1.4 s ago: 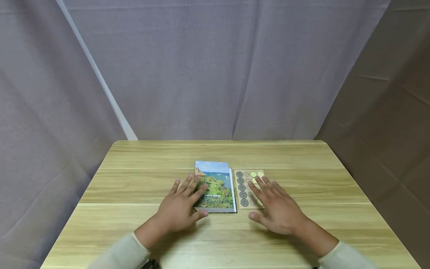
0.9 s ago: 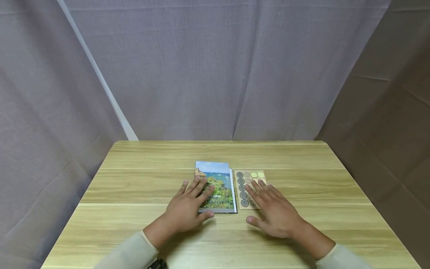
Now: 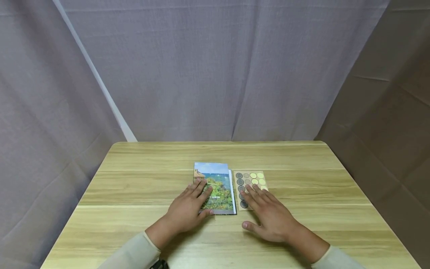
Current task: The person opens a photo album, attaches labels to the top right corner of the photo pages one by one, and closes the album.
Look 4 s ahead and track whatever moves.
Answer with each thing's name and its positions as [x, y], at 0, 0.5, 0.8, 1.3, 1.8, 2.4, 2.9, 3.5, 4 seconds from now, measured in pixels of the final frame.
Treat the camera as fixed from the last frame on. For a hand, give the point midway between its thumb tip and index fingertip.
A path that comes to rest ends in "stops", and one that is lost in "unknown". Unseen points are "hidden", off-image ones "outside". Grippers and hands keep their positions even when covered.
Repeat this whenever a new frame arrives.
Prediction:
photo album with landscape cover: [214, 188] [214, 187] [213, 187] [213, 186] [213, 186] [213, 186] [211, 186] [208, 186] [203, 186]
left hand: [220, 198] [217, 196] [216, 194] [213, 190] [210, 188] [205, 188] [200, 186] [192, 186] [179, 182]

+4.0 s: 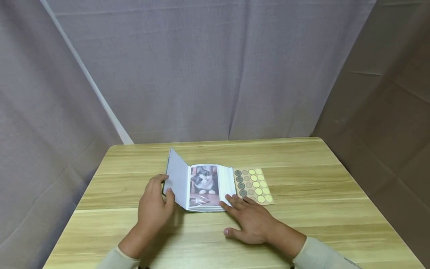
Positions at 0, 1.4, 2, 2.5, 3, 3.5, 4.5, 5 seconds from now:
left hand: [176, 182] [163, 201] [166, 204] [173, 197] [192, 199] [208, 208] [224, 216] [233, 219]

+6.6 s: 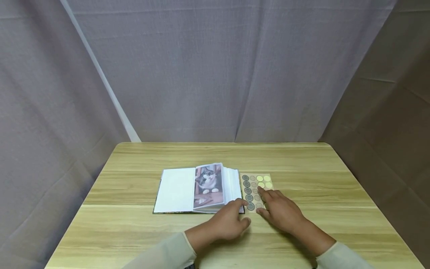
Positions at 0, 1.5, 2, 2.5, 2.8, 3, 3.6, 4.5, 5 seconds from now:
dark round sticker: [251, 206] [257, 207] [258, 207] [259, 208] [259, 208] [259, 209] stops
left hand: [256, 210] [257, 201] [260, 201] [261, 202] [262, 203] [263, 203] stops
right hand: [265, 197] [268, 198] [268, 201] [267, 207] [268, 207] [268, 208] [270, 210] [269, 209] [272, 210]

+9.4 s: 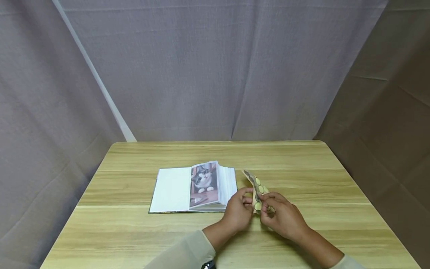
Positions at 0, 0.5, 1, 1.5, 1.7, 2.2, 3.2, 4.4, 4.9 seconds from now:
dark round sticker: [262, 205] [261, 207] [260, 208] [259, 207] [259, 207] [257, 206] [253, 205] [246, 193] [244, 189]
left hand: [261, 198] [257, 197] [257, 203] [258, 205] [259, 205] [248, 196] [222, 205] unknown
right hand: [270, 211] [271, 209] [269, 207] [270, 207] [269, 207] [266, 206] [263, 205] [255, 193] [254, 189]

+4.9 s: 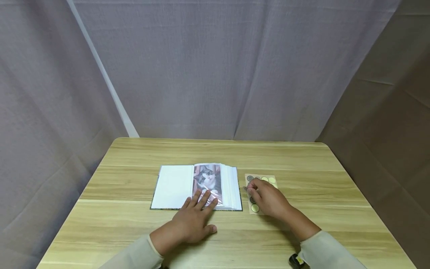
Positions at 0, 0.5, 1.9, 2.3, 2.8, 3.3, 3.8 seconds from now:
dark round sticker: [246, 188] [242, 184] [235, 177] [234, 176] [232, 174] [229, 173] [227, 171]
right hand: [255, 189] [252, 184] [246, 177] [244, 176] [242, 173] [240, 172] [238, 170]

